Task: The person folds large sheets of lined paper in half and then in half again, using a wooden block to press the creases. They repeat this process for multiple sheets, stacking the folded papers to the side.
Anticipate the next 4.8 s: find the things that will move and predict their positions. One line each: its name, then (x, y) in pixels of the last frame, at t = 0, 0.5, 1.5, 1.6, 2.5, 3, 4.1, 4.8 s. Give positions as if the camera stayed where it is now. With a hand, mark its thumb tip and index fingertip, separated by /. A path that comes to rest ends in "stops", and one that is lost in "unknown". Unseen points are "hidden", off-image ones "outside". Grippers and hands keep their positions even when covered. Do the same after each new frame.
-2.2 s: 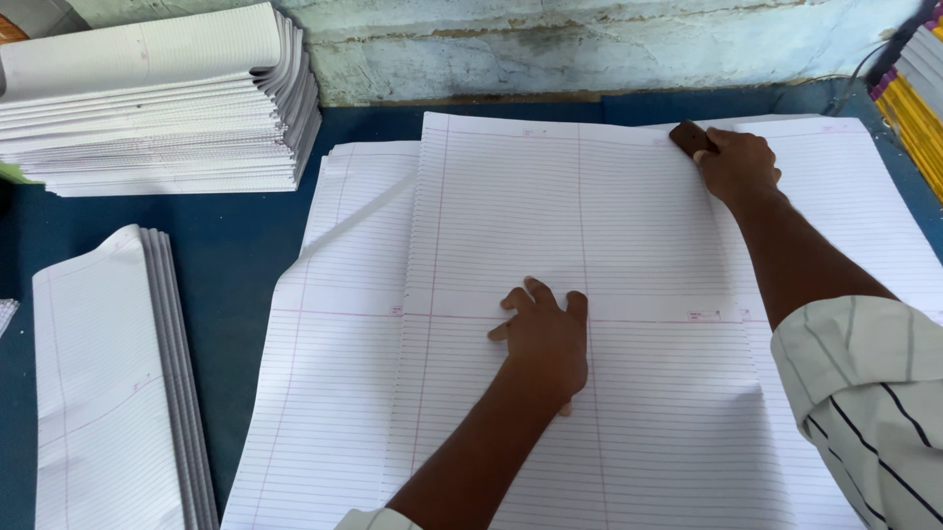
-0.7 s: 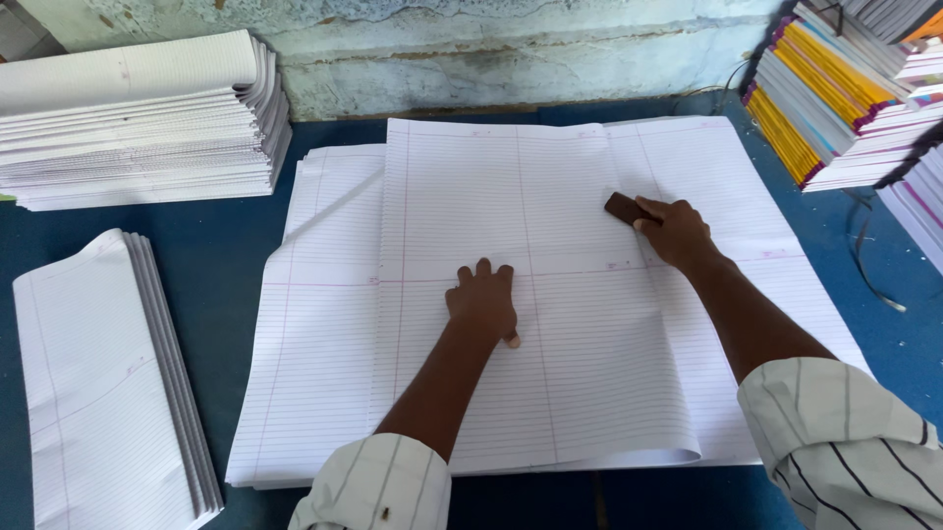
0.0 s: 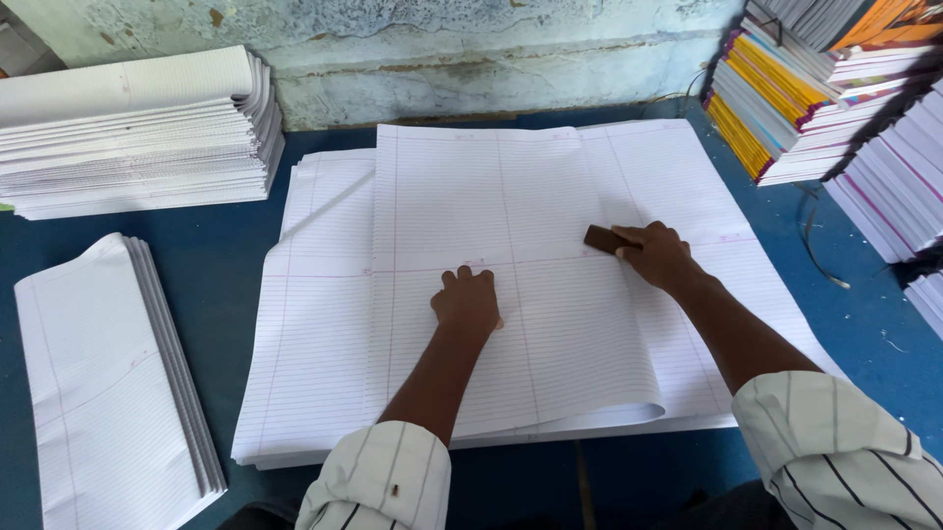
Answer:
brown wooden block: (616, 244) (630, 279) (650, 330) (652, 336) (672, 403) (680, 393) (747, 272) (753, 299)
left hand: (499, 328)/(482, 285) (498, 326)/(481, 290) (496, 327)/(479, 291) (496, 328)/(479, 290) (498, 328)/(478, 290) (498, 328)/(477, 292) (497, 328)/(479, 284) (478, 306)/(462, 286)
right hand: (619, 253)/(613, 232) (634, 289)/(623, 264) (659, 338)/(643, 311) (662, 344)/(644, 317) (687, 401)/(655, 382) (692, 390)/(668, 380) (730, 267)/(726, 254) (617, 287)/(632, 272)

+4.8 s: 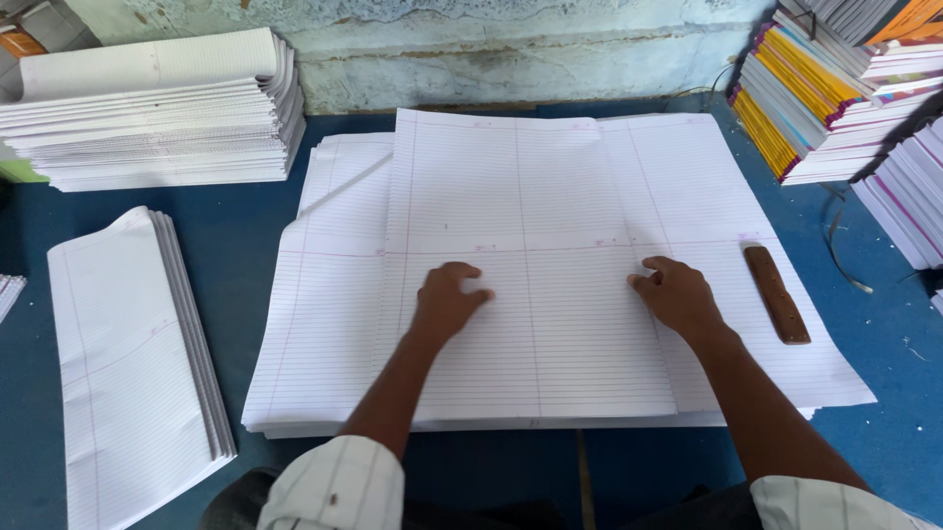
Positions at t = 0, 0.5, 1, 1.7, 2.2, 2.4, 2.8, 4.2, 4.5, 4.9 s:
folded bunch of lined paper sheets: (525, 252) (522, 253) (540, 253) (585, 249) (602, 249) (601, 251) (579, 251) (535, 253) stops
left hand: (492, 294)/(477, 274) (391, 295)/(375, 281) (407, 290)/(397, 277) (451, 285)/(443, 273) (476, 286)/(464, 273) (474, 285)/(464, 274) (467, 286)/(463, 272) (491, 277)/(483, 280) (486, 280)/(476, 282) (480, 278)/(471, 282)
right hand: (632, 280)/(649, 267) (622, 281)/(639, 273) (641, 263)/(655, 257) (681, 242)/(690, 249) (665, 237)/(680, 243) (644, 240)/(661, 242) (585, 253)/(603, 249) (526, 283)/(534, 268) (558, 266)/(583, 229) (553, 265)/(574, 229)

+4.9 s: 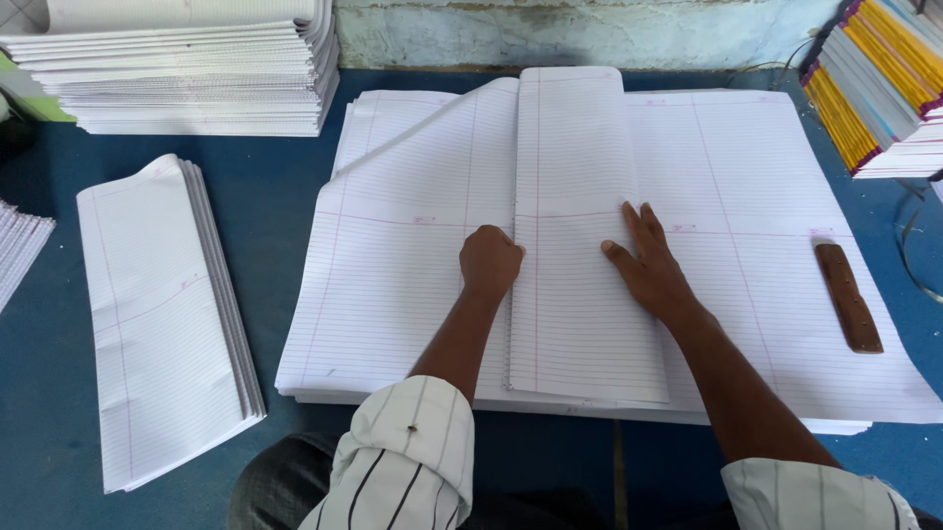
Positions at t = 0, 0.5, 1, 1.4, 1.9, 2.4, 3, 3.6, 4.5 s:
left hand: (521, 250)/(510, 254) (517, 258)/(505, 260) (517, 254)/(510, 256) (514, 257)/(510, 259) (512, 260)/(508, 261) (514, 255)/(513, 256) (527, 242)/(527, 215) (543, 244)/(543, 224) (558, 284)/(545, 223)
right hand: (605, 243)/(629, 206) (619, 234)/(637, 204) (618, 241)/(635, 210) (611, 246)/(631, 211) (609, 248)/(628, 211) (626, 235)/(636, 204) (634, 237)/(649, 207) (756, 229)/(768, 220) (819, 302)/(855, 297)

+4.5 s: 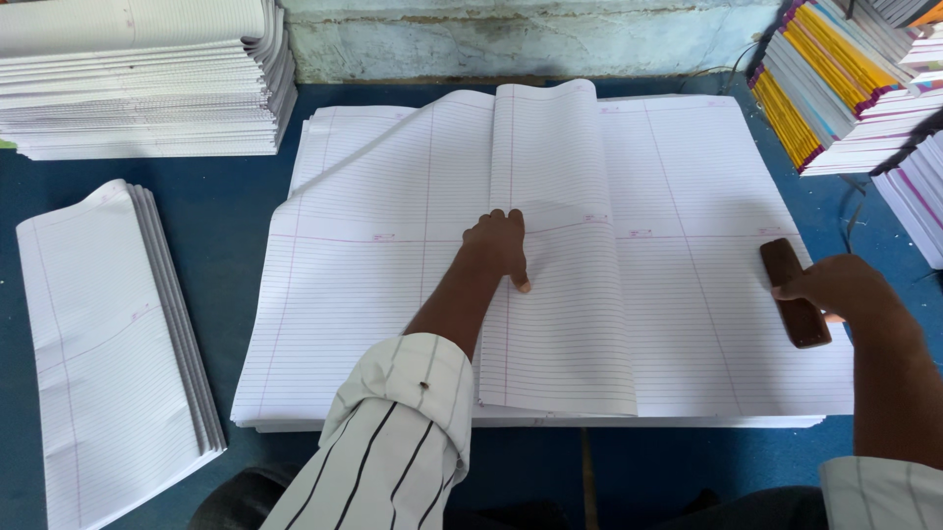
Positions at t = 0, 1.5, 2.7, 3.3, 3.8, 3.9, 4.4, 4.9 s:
brown wooden block: (794, 293) (614, 262) (604, 168) (597, 133) (596, 108) (595, 106) (595, 102) (597, 116)
left hand: (523, 291)/(509, 231) (525, 295)/(507, 228) (525, 295)/(509, 234) (521, 296)/(508, 228) (516, 286)/(507, 218) (517, 277)/(507, 219) (515, 273)/(506, 216) (520, 296)/(504, 219)
right hand: (779, 297)/(812, 290) (621, 278)/(613, 251) (614, 186)/(605, 164) (607, 155)/(603, 135) (603, 130)/(602, 108) (602, 127)/(603, 106) (603, 121)/(605, 100) (605, 136)/(603, 115)

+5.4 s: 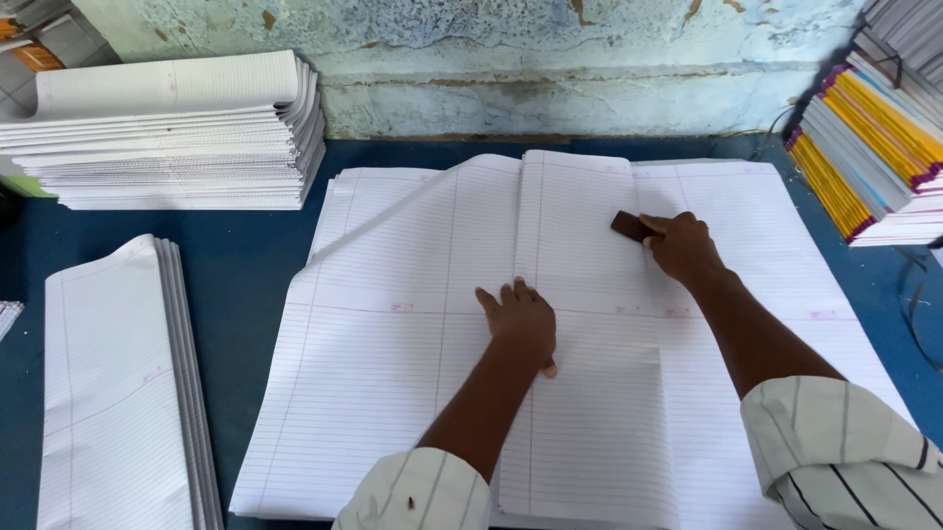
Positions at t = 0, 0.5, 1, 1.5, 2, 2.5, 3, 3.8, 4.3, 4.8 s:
brown wooden block: (642, 231) (654, 280) (660, 332) (671, 372) (680, 411) (697, 469) (702, 521) outside outside outside
left hand: (549, 378)/(527, 289) (552, 376)/(520, 303) (553, 379)/(513, 313) (549, 371)/(524, 354) (562, 441)/(517, 338) (566, 438)/(516, 372) (564, 438)/(512, 370) (566, 439)/(504, 352) stops
right hand: (646, 242)/(641, 219) (651, 280)/(645, 255) (652, 316)/(643, 289) (659, 341)/(650, 311) (662, 369)/(651, 337) (675, 407)/(658, 372) (684, 452)/(659, 416) outside/(656, 500) (700, 520)/(675, 491) (843, 425)/(847, 393)

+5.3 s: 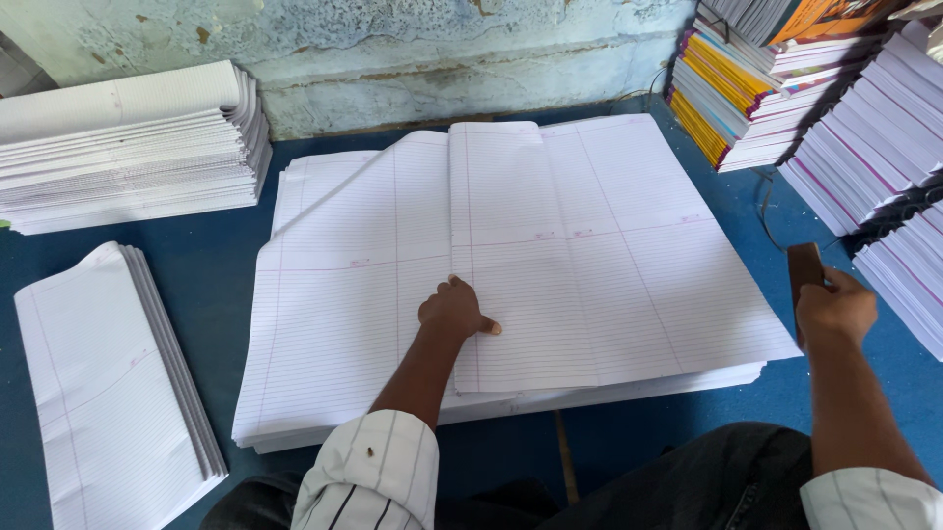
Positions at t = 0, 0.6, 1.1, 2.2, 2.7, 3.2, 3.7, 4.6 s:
brown wooden block: (807, 289) (801, 373) (806, 383) stops
folded bunch of lined paper sheets: (510, 244) (510, 245) (509, 245) (510, 246) (511, 244) (509, 237) (511, 235) (490, 226)
left hand: (504, 334)/(447, 279) (503, 337)/(447, 281) (504, 337)/(448, 282) (504, 336)/(448, 279) (503, 336)/(446, 280) (478, 292)/(435, 286) (476, 289)/(459, 298) (451, 288)/(437, 266)
right hand: (808, 295)/(821, 270) (799, 352)/(830, 366) (826, 318)/(839, 302) (569, 301)/(586, 288) (553, 286)/(563, 287) (559, 278)/(564, 273) (558, 279)/(570, 274) (528, 280)/(545, 264)

